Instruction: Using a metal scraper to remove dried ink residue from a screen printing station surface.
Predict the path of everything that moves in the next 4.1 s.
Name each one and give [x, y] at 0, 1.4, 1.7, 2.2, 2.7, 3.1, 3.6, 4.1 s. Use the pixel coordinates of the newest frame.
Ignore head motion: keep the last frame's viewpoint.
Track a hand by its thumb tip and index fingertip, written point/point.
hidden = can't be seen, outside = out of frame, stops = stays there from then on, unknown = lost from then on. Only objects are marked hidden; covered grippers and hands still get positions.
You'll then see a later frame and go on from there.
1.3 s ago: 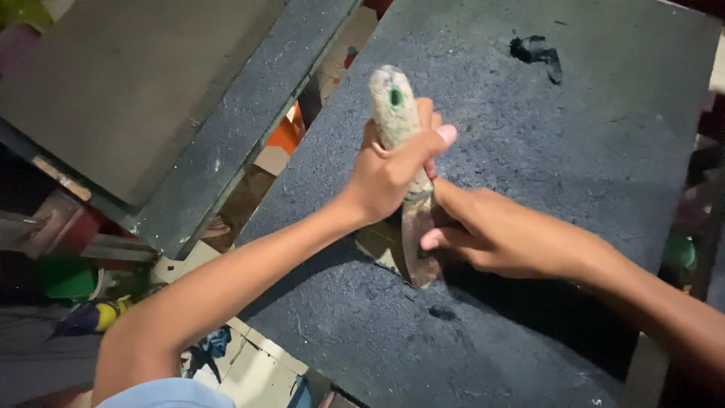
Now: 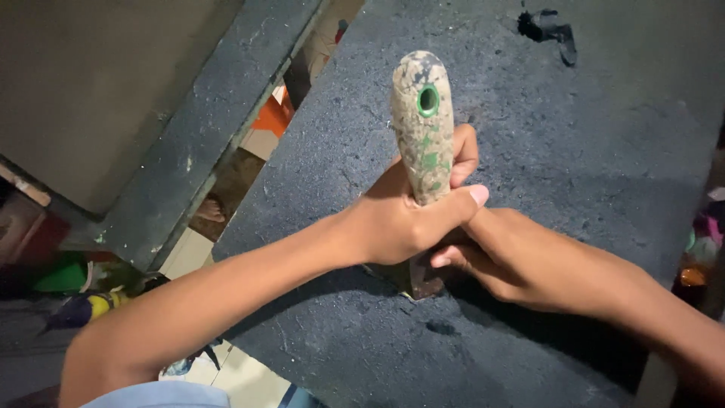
metal scraper with paint-spattered handle: [429, 195] [440, 197] [440, 201] [443, 216] [443, 200] [445, 218] [448, 202] [447, 212]
left hand: [481, 193]/[455, 183] [501, 199]/[473, 212] [507, 216]/[459, 201] [498, 225]/[457, 225] [505, 201]/[461, 221] [495, 220]/[465, 219] [506, 199]/[457, 248] [498, 209]/[458, 240]
right hand: [445, 263]/[443, 249] [451, 278]/[428, 247] [452, 259]/[444, 261] [455, 282]/[444, 278] [460, 267]/[449, 262] [466, 283]/[454, 275] [469, 268]/[459, 261] [467, 275]/[456, 269]

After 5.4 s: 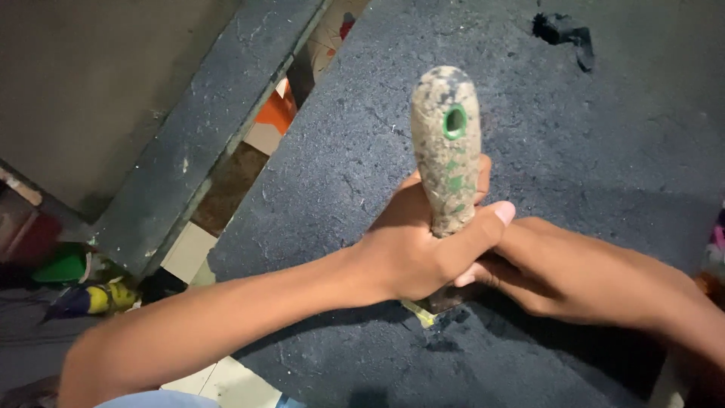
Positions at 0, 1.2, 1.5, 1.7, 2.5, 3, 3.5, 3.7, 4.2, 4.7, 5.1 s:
metal scraper with paint-spattered handle: [452, 218] [446, 221] [445, 232] [450, 237] [459, 193] [428, 197] [415, 216] [422, 218] [428, 202] [429, 209] [442, 193]
left hand: [507, 212]/[450, 225] [500, 217]/[456, 222] [506, 225]/[463, 232] [504, 233]/[467, 236] [523, 203]/[464, 240] [472, 182]/[415, 204] [459, 191]/[430, 207] [463, 192]/[432, 207] [478, 179]/[446, 204] [475, 183]/[447, 201] [496, 176]/[464, 220]
right hand: [473, 276]/[470, 279] [472, 283]/[461, 279] [469, 292]/[464, 294] [472, 299]/[465, 300] [475, 256]/[464, 253] [464, 244]/[455, 233] [461, 245]/[453, 238] [466, 246]/[462, 242] [467, 234]/[460, 236] [473, 237]/[459, 235] [480, 230]/[466, 229]

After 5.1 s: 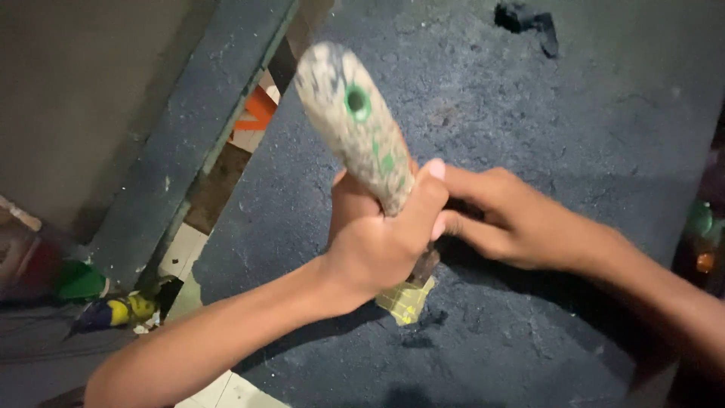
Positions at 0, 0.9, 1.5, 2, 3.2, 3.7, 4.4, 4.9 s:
metal scraper with paint-spattered handle: [394, 193] [391, 210] [410, 181] [403, 197] [427, 168] [435, 172] [427, 179] [397, 214]
left hand: [437, 173]/[410, 218] [430, 185]/[404, 210] [453, 162]/[428, 221] [450, 179]/[433, 229] [469, 164]/[449, 220] [467, 164]/[440, 223] [445, 237]/[400, 256] [431, 260]/[365, 291]
right hand: [437, 226]/[428, 224] [434, 243]/[421, 238] [442, 217]/[436, 220] [442, 224]/[444, 225] [456, 222]/[456, 222] [462, 226]/[463, 225] [440, 235]/[421, 220] [437, 245]/[447, 245]

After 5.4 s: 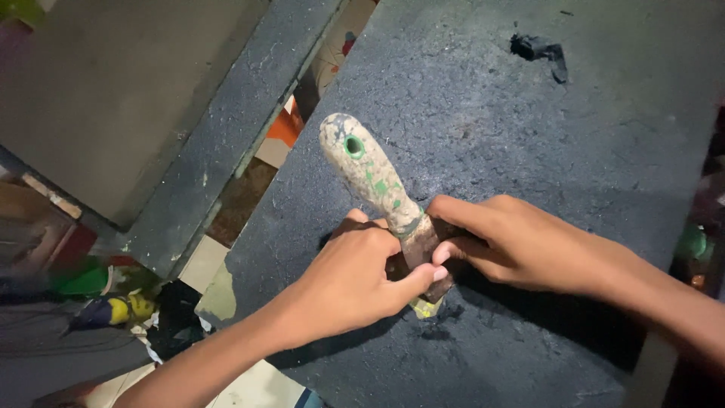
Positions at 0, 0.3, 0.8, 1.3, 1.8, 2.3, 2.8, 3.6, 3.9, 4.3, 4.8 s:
metal scraper with paint-spattered handle: [403, 215] [407, 215] [417, 212] [421, 220] [430, 225] [438, 213] [444, 216] [442, 220] [446, 223] [498, 141] [487, 142]
left hand: [440, 273]/[379, 290] [441, 269]/[396, 280] [451, 269]/[379, 273] [450, 272]/[391, 290] [457, 278]/[420, 291] [466, 274]/[419, 296] [465, 272]/[425, 275] [466, 275]/[417, 276] [462, 275]/[419, 275] [427, 293]/[413, 297] [416, 317]/[403, 313]
right hand: [443, 251]/[462, 243] [445, 254]/[465, 246] [447, 252]/[464, 254] [456, 254]/[470, 248] [454, 264]/[439, 258] [461, 254]/[467, 254] [464, 252]/[451, 251] [462, 262]/[429, 250] [462, 265]/[449, 268] [495, 212]/[484, 209] [493, 208]/[485, 207]

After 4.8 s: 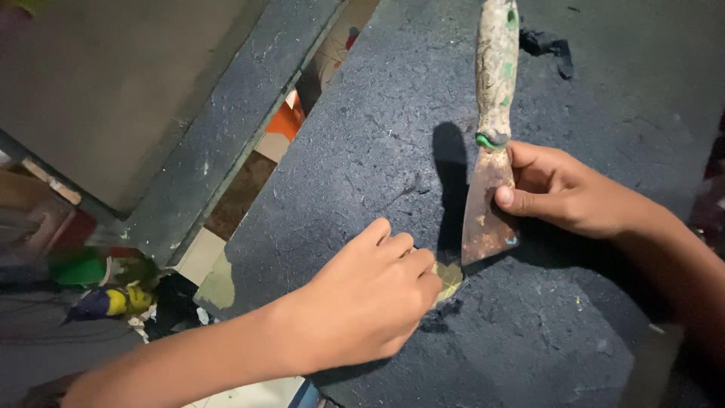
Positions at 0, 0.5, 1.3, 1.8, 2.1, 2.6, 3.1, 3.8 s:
metal scraper with paint-spattered handle: [493, 131] [489, 132] [702, 215] [644, 209] [556, 175] [458, 179] [414, 226] [443, 229]
left hand: [417, 306]/[404, 301] [431, 318]/[414, 283] [420, 313]/[431, 328] [420, 303]/[429, 303] [488, 336]/[441, 310] [480, 299]/[444, 325] [483, 327]/[444, 340] [522, 164]/[516, 183]
right hand: [497, 198]/[488, 197] [496, 199]/[473, 188] [607, 196]/[604, 211] [559, 218]/[570, 204] [515, 167]/[518, 158] [396, 149]/[418, 155] [348, 235]/[377, 218] [391, 230]/[380, 215]

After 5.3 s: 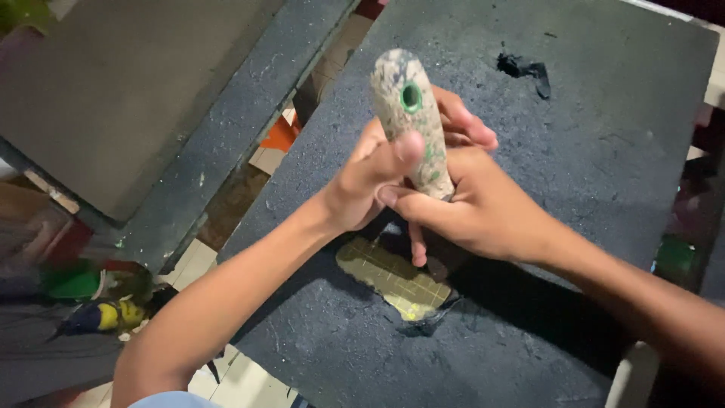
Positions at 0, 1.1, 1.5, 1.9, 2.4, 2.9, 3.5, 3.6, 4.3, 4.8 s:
metal scraper with paint-spattered handle: [434, 190] [426, 214] [585, 164] [583, 405] [646, 404] outside outside outside [617, 404] [682, 382]
left hand: [420, 148]/[466, 126] [462, 221]/[473, 235] [526, 288]/[529, 195] outside/[473, 391] [466, 347]/[427, 289] [441, 319]/[415, 322] [441, 314]/[415, 319] stops
right hand: [393, 201]/[389, 215] [406, 244]/[403, 221] [643, 121]/[542, 140] outside/[635, 337] outside/[556, 360] outside/[551, 369] outside/[548, 364] outside/[548, 361] outside/[544, 352] outside/[593, 321]

